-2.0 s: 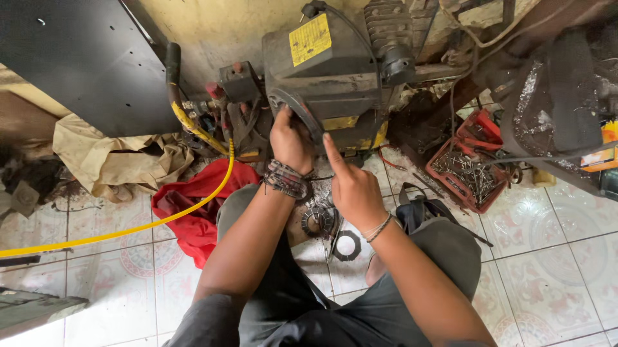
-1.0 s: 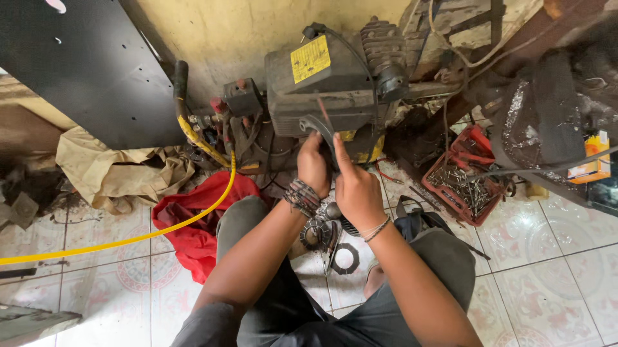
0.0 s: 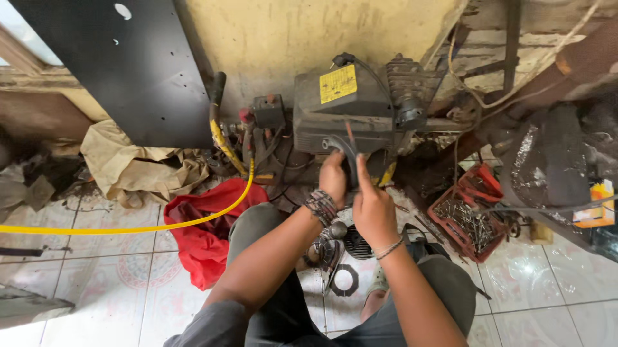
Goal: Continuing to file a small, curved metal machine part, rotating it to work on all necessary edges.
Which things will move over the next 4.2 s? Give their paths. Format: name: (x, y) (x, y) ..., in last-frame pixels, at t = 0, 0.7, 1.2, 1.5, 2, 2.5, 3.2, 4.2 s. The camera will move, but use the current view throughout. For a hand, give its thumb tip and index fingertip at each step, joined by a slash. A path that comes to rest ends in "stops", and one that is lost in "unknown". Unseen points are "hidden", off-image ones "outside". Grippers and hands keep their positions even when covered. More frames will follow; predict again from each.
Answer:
curved gray metal clutch shoe: (346, 151) (349, 156) (346, 152) (349, 153) (339, 147) (329, 143) (343, 149) (329, 143)
gray and orange hacksaw blade: (354, 147) (357, 145) (355, 146) (357, 144) (348, 142) (339, 147) (351, 141) (341, 149)
left hand: (344, 153)/(353, 149) (348, 159)/(357, 156) (346, 152)/(353, 146) (350, 158)/(359, 158) (341, 150)/(353, 150) (325, 140)/(335, 132) (342, 151)/(354, 146) (327, 137)/(337, 130)
right hand: (367, 194)/(359, 155) (366, 190)/(360, 153) (366, 192)/(358, 155) (367, 190)/(361, 153) (361, 189)/(352, 153) (357, 197)/(347, 162) (362, 189)/(355, 151) (358, 195)/(349, 160)

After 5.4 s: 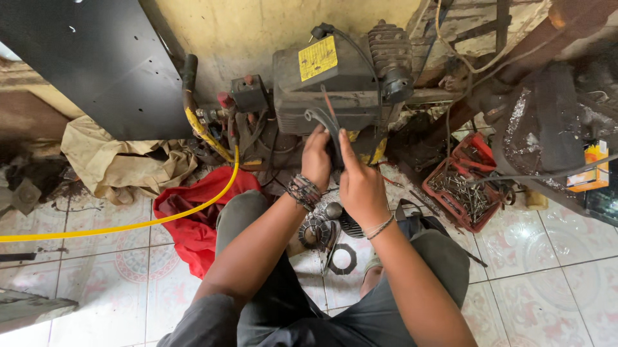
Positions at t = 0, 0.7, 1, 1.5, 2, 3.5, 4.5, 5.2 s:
curved gray metal clutch shoe: (329, 126) (316, 120) (307, 119) (309, 120) (316, 124) (293, 115) (325, 141) (326, 132)
gray and orange hacksaw blade: (336, 120) (324, 126) (320, 132) (321, 132) (324, 126) (355, 131) (360, 157) (365, 141)
left hand: (326, 136)/(335, 129) (316, 121)/(327, 114) (304, 120)/(317, 116) (298, 117)/(311, 125) (314, 120)/(327, 118) (285, 109)/(293, 108) (329, 158)/(325, 155) (331, 143)/(339, 134)
right hand: (353, 170)/(341, 131) (343, 173)/(332, 139) (341, 177)/(327, 143) (341, 177)/(328, 142) (343, 171)/(331, 137) (365, 170)/(362, 137) (362, 163)/(349, 160) (366, 160)/(353, 152)

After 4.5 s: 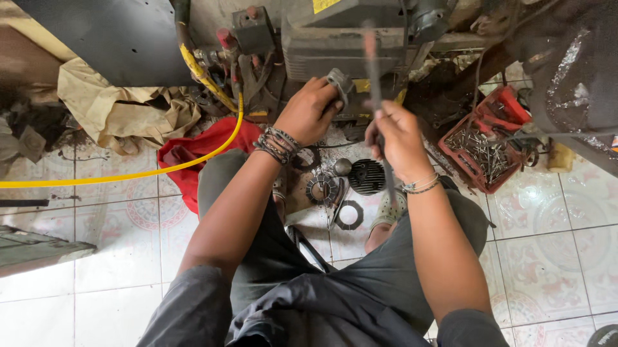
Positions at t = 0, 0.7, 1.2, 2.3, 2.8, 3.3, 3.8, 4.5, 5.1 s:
curved gray metal clutch shoe: (339, 85) (341, 74) (327, 75) (332, 71) (321, 68) (328, 67) (331, 67) (329, 66) (319, 69)
gray and orange hacksaw blade: (378, 104) (385, 85) (375, 82) (345, 74) (337, 79) (341, 73) (343, 69) (341, 71) (334, 79)
left hand: (342, 105)/(337, 102) (345, 87)/(355, 77) (320, 75)/(324, 68) (329, 76)/(334, 72) (311, 78)/(318, 69) (326, 75)/(329, 60) (334, 79)/(345, 75) (328, 79)/(334, 70) (311, 73)/(317, 61)
right hand: (379, 112)/(365, 108) (385, 108)/(370, 99) (382, 112)/(378, 86) (365, 126)/(350, 87) (361, 130)/(345, 94) (362, 122)/(349, 86) (362, 118)/(350, 80) (363, 121)/(348, 84) (357, 129)/(342, 92)

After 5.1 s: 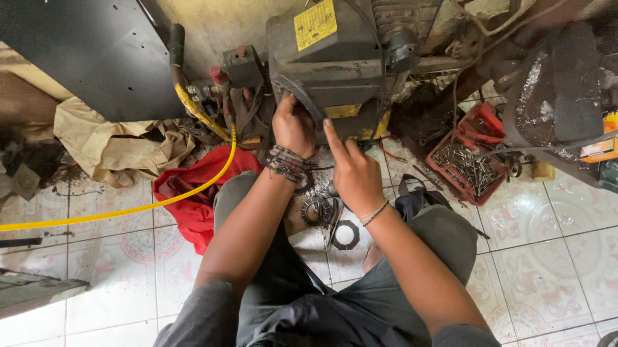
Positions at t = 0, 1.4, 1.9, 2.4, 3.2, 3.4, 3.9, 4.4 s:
curved gray metal clutch shoe: (304, 99) (320, 103) (305, 97) (306, 97) (307, 97) (312, 98) (298, 98) (297, 96)
gray and orange hacksaw blade: (318, 110) (328, 100) (318, 110) (320, 109) (319, 108) (322, 105) (312, 112) (314, 110)
left hand: (297, 103)/(303, 92) (320, 114)/(325, 102) (301, 102)/(306, 91) (303, 106)/(311, 100) (301, 104)/(306, 99) (312, 106)/(318, 95) (293, 101)/(296, 92) (290, 96)/(295, 86)
right hand: (343, 154)/(325, 121) (346, 147)/(333, 111) (342, 154)/(326, 124) (343, 153)/(327, 121) (343, 152)/(325, 121) (344, 149)/(328, 117) (340, 158)/(322, 128) (339, 155)/(322, 124)

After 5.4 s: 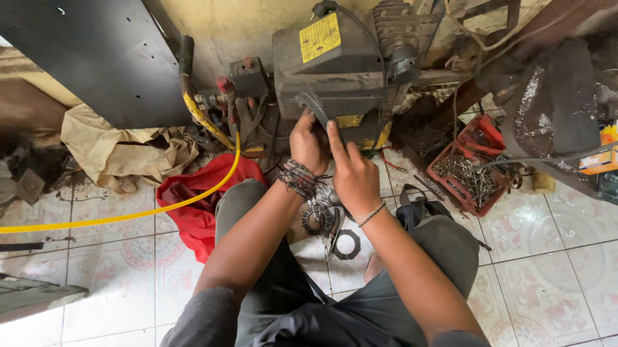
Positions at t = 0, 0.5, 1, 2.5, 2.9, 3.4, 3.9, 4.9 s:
curved gray metal clutch shoe: (316, 109) (314, 110) (305, 108) (322, 117) (325, 120) (325, 115) (309, 107) (309, 104)
left hand: (316, 119)/(322, 106) (313, 120)/(319, 112) (298, 111)/(304, 106) (324, 123)/(332, 116) (325, 125)/(335, 116) (319, 119)/(333, 117) (304, 111)/(315, 105) (315, 122)/(319, 108)

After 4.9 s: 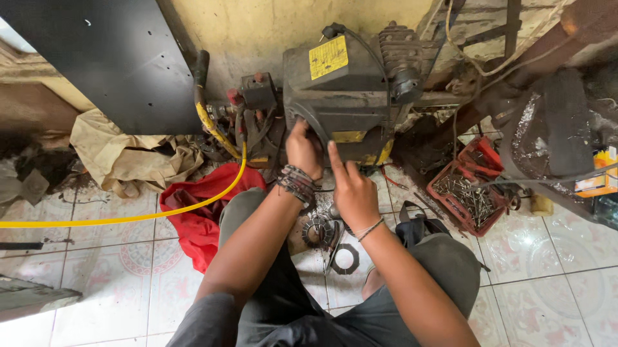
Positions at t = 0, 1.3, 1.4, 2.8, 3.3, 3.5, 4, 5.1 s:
curved gray metal clutch shoe: (312, 120) (322, 126) (318, 121) (341, 126) (350, 134) (352, 136) (332, 127) (322, 135)
gray and orange hacksaw blade: (323, 132) (330, 128) (328, 130) (395, 154) (384, 155) (372, 154) (383, 145) (349, 149)
left hand: (317, 137)/(321, 124) (320, 130)/(329, 122) (315, 131)/(323, 124) (336, 140)/(334, 144) (345, 148)/(342, 149) (347, 149)/(341, 150) (329, 130)/(339, 121) (317, 126)/(326, 129)
right hand: (344, 175)/(331, 145) (345, 172)/(333, 140) (346, 173)/(334, 141) (394, 153)/(390, 133) (377, 162)/(368, 159) (372, 166)/(373, 174) (380, 158)/(371, 146) (357, 178)/(357, 146)

